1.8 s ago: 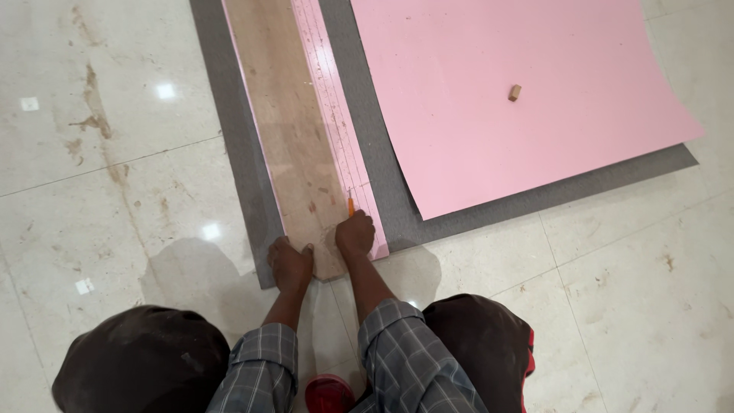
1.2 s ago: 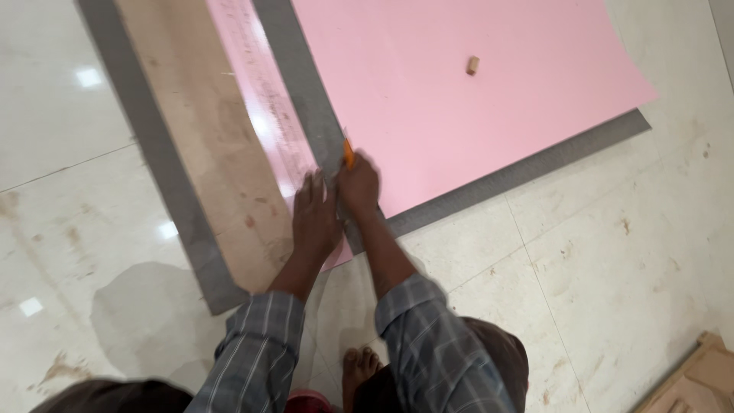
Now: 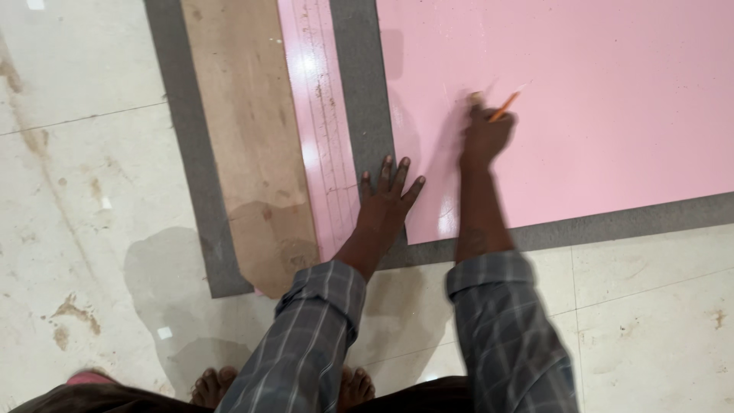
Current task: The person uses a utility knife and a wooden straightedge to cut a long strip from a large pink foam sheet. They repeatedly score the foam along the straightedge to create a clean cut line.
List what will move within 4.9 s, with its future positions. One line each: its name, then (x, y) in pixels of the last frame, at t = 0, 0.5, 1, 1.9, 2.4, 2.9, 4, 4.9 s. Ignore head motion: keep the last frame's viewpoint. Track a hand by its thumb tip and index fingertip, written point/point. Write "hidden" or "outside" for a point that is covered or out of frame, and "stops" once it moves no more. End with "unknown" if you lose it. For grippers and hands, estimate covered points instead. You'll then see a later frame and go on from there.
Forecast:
orange utility knife: (503, 108) (394, 188) (353, 216) (334, 219) (369, 225) (346, 220) (353, 219) (362, 222)
long wooden straightedge plank: (252, 138) (252, 138) (246, 190) (262, 196) (264, 189) (268, 188) (270, 185) (265, 189)
small wooden block: (475, 100) (377, 188) (318, 223) stops
left hand: (391, 205)/(419, 177) (359, 249)/(365, 221) (260, 245)/(209, 226) (268, 250)/(234, 230) (263, 248)/(238, 230) (262, 250)/(240, 228) (261, 247)/(239, 227) (264, 245)/(231, 225)
right hand: (475, 97)/(489, 114) (382, 187)/(379, 196) (340, 226)/(347, 225) (328, 233)/(336, 220) (352, 236)/(362, 222) (334, 230)/(346, 222) (339, 237)/(350, 217) (343, 237)/(357, 220)

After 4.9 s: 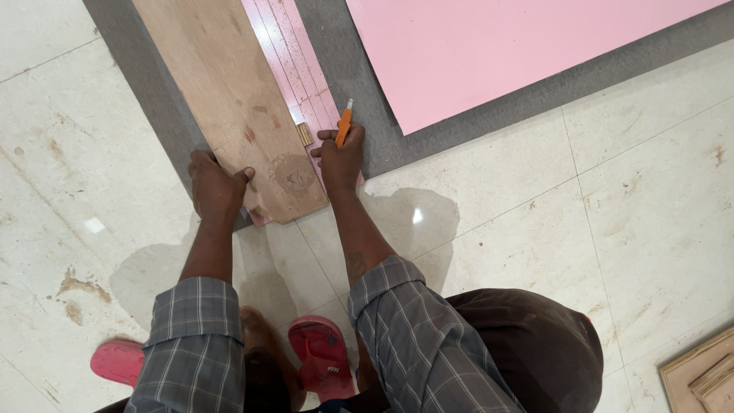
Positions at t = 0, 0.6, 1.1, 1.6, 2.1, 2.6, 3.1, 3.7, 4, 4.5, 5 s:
orange utility knife: (344, 125) (336, 124) (329, 122) (328, 117) (321, 110) (309, 107) (310, 107) (311, 108) (309, 107) (310, 108) (305, 117)
long wooden straightedge plank: (234, 106) (235, 105) (236, 106) (235, 102) (230, 96) (232, 99) (233, 101) (233, 100) (234, 106) (235, 103) (234, 57)
left hand: (252, 172)/(212, 158) (255, 172)/(190, 91) (254, 173)/(196, 101) (251, 171)/(223, 87) (254, 170)/(227, 65) (259, 163)/(177, 105) (259, 163)/(204, 134) (260, 162)/(201, 129) (259, 164)/(200, 128) (259, 165)/(189, 97) (254, 166)/(233, 62)
right hand: (329, 145)/(339, 125) (325, 134)/(330, 126) (323, 135)/(324, 119) (327, 136)/(323, 119) (310, 127)/(320, 115) (307, 129)/(310, 120) (307, 129)/(309, 119) (305, 130)/(309, 120) (306, 129)/(309, 119) (305, 129)/(310, 120) (297, 137)/(309, 117)

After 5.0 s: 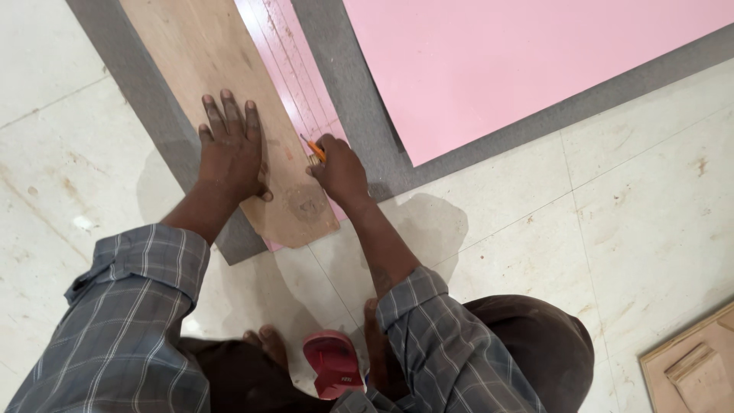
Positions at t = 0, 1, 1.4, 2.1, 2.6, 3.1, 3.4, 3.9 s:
orange utility knife: (317, 150) (436, 94) (303, 115) outside outside outside outside outside
small wooden block: (313, 163) (447, 57) outside stops
left hand: (269, 200)/(246, 102) (270, 193)/(247, 101) (264, 163)/(247, 98) (252, 149)/(243, 96) (261, 151)/(248, 101) outside outside outside
right hand: (310, 169)/(321, 150) (416, 102)/(442, 84) (289, 136)/(316, 114) outside (178, 4)/outside outside outside outside

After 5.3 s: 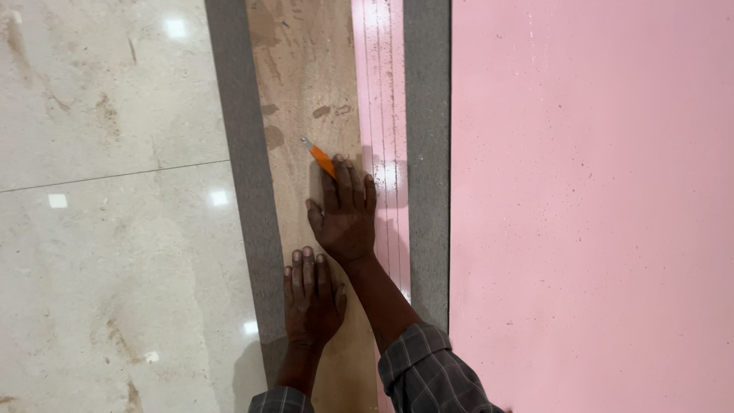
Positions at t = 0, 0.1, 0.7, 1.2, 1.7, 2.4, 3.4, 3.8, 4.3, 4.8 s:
orange utility knife: (323, 161) (324, 159) (324, 158) (331, 154) (332, 154) outside stops
left hand: (341, 284)/(318, 257) (341, 284)/(317, 257) (312, 231)/(304, 219) (314, 63)/(282, 12) (312, 26)/outside (292, 11)/outside (297, 24)/outside outside outside outside
right hand: (310, 198)/(328, 164) (311, 197)/(330, 163) (312, 200)/(331, 166) (315, 195)/(340, 164) (316, 194)/(339, 162) outside outside outside outside outside

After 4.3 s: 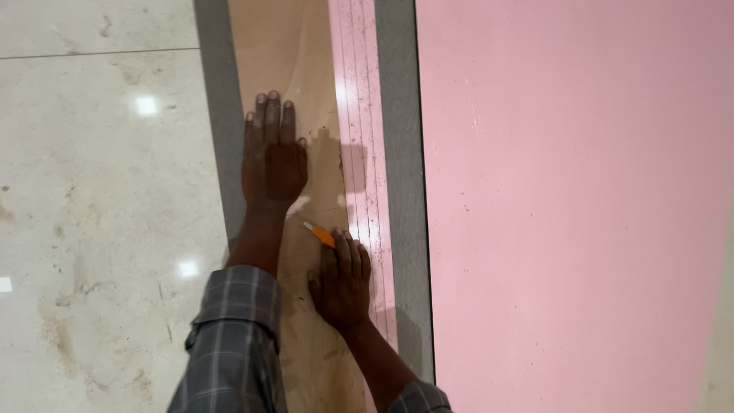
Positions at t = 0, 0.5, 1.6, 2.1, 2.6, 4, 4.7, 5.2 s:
orange utility knife: (322, 235) (322, 233) outside outside outside outside outside outside
left hand: (304, 137)/(289, 99) (298, 136)/(285, 100) (300, 133)/(285, 96) (301, 132)/(287, 99) outside outside outside outside
right hand: (315, 269)/(330, 242) (311, 267)/(328, 237) (276, 31)/outside (274, 21)/outside (272, 2)/outside outside outside outside

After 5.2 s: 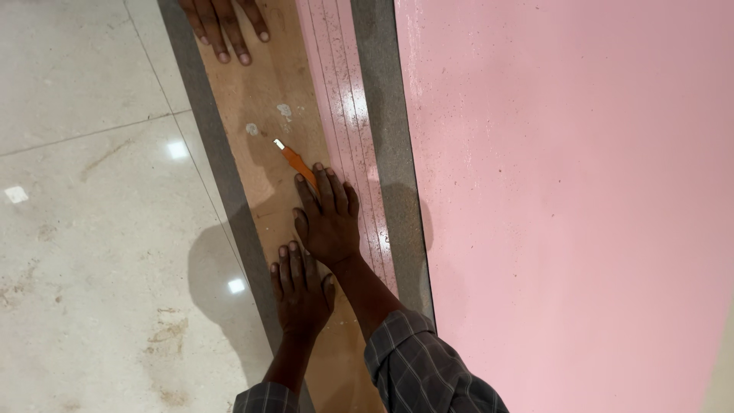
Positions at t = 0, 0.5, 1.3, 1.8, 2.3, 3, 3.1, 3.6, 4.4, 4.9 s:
orange utility knife: (297, 163) (299, 163) (297, 166) (298, 163) (299, 170) (302, 155) (305, 138) outside outside outside
left hand: (329, 275)/(306, 251) (278, 98)/(270, 68) (286, 73)/(273, 32) outside outside outside outside stops
right hand: (298, 209)/(302, 178) (297, 206)/(301, 175) (297, 204)/(300, 175) (298, 204)/(301, 175) (300, 209)/(302, 179) (314, 191)/(306, 166) (320, 167)/(317, 150) outside outside outside

